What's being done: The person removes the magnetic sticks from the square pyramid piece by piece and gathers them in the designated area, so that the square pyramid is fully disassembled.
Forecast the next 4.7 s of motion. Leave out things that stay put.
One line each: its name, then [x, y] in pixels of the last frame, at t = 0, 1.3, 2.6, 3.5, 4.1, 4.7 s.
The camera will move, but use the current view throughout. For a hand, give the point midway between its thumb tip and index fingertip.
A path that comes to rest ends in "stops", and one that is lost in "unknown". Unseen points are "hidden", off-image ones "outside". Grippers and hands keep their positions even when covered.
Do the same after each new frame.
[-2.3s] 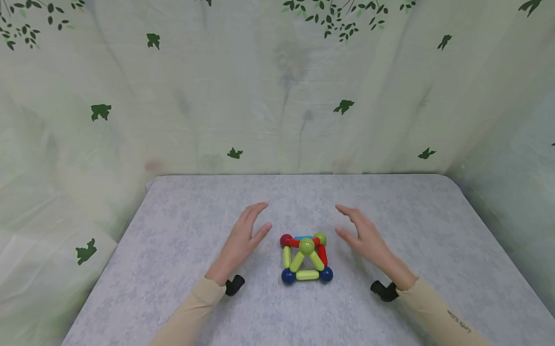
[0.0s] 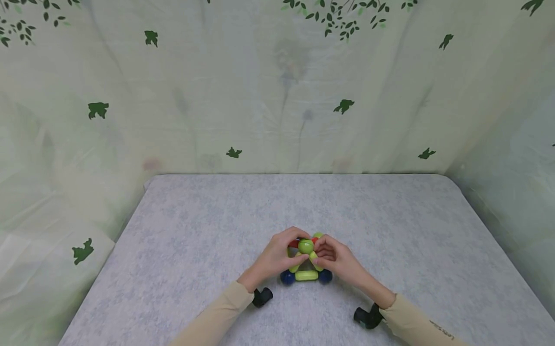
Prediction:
red magnetic stick: [314, 241] [313, 242] [315, 252] [312, 255] [309, 259] [309, 270]
lime green magnetic stick: [316, 260] [314, 261] [302, 273] [299, 273] [291, 271] [288, 275]
red magnetic stick: [293, 244] [290, 243] hidden hidden hidden [309, 246]
left hand: [302, 248] [299, 247] [297, 250] [293, 248] [292, 248] [291, 252]
right hand: [305, 255] [305, 256] [300, 252] [301, 254] [300, 259] [299, 244]

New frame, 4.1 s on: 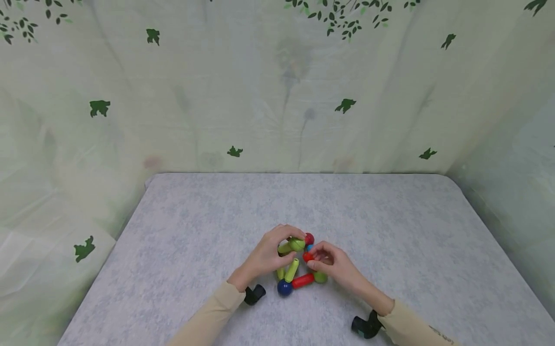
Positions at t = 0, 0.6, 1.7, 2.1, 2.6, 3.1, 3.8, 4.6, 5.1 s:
magnetic stick-and-ball pyramid frame: [298, 266] [297, 268] [294, 272] [293, 273] [290, 275] [285, 273] [282, 272] [288, 272] [289, 274]
green magnetic ball: [297, 244] [298, 248] [296, 249] [294, 250] [293, 250] [287, 242] [285, 247] stops
red magnetic stick: [310, 259] [309, 269] [302, 276] [296, 278] [290, 279] [285, 278] [271, 279] [275, 256] [277, 255]
lime green magnetic stick: [291, 270] [289, 274] [281, 275] hidden hidden hidden [272, 255] hidden hidden
red magnetic stick: hidden [309, 246] [311, 250] [309, 253] [306, 256] [303, 258] [295, 268] [298, 278] [296, 283]
left hand: [292, 247] [292, 251] [291, 253] [292, 253] [290, 254] [283, 247] [280, 251] [283, 252] [284, 252]
right hand: [301, 258] [300, 243] [295, 250] [294, 253] [292, 255] [294, 258] [292, 265] [292, 252] [292, 255]

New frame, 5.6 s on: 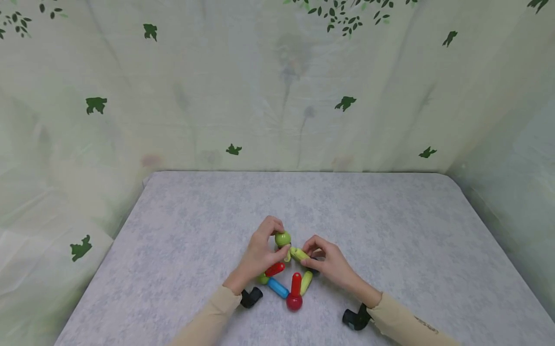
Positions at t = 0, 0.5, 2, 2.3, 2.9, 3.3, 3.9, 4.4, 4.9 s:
magnetic stick-and-ball pyramid frame: [289, 274] [290, 273] [295, 270] [298, 265] stops
green magnetic ball: [283, 238] [276, 233] [265, 203] [272, 199] [287, 193] [291, 191] stops
red magnetic stick: [275, 269] [276, 269] [281, 264] [285, 258] [286, 257] [287, 255] stops
lime green magnetic stick: [287, 256] [287, 254] [293, 250] [298, 246] [299, 246] [301, 246] stops
left hand: [280, 241] [272, 233] [260, 203] [267, 199] [281, 193] [286, 190] [289, 190] [288, 190] [273, 189]
right hand: [294, 255] [293, 258] [307, 262] [311, 261] [313, 261] [313, 261] [311, 269] [310, 269] [314, 245]

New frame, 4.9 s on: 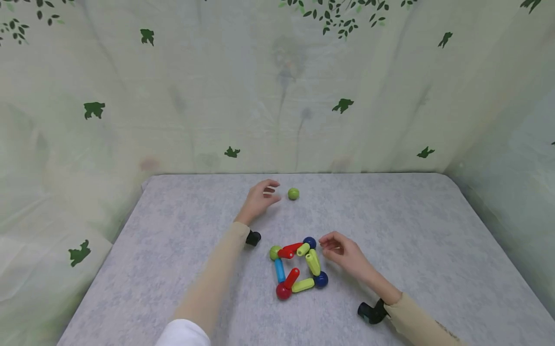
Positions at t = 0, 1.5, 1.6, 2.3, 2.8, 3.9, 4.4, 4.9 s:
red magnetic stick: [286, 254] [289, 254] [289, 254] [287, 247] [287, 245] [283, 232] [270, 222] [257, 211]
left hand: [272, 191] [284, 255] [285, 255] [283, 251] [283, 248] [279, 234] [266, 224] [253, 211]

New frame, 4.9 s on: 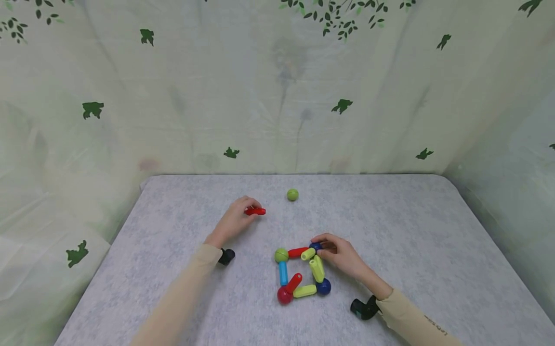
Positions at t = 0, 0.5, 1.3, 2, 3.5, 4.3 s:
red magnetic stick: [256, 211] [250, 203] stops
left hand: [252, 212] [245, 203] [245, 201] [263, 215] [304, 254] [299, 246]

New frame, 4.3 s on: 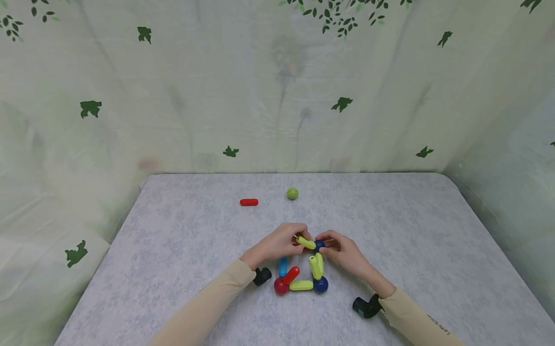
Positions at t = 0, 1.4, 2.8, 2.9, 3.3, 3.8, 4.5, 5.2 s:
lime green magnetic stick: [306, 243] [264, 221] [248, 207] stops
left hand: [299, 245] [256, 221] [242, 207] [242, 206] [243, 205] [258, 217] [279, 257] [286, 277]

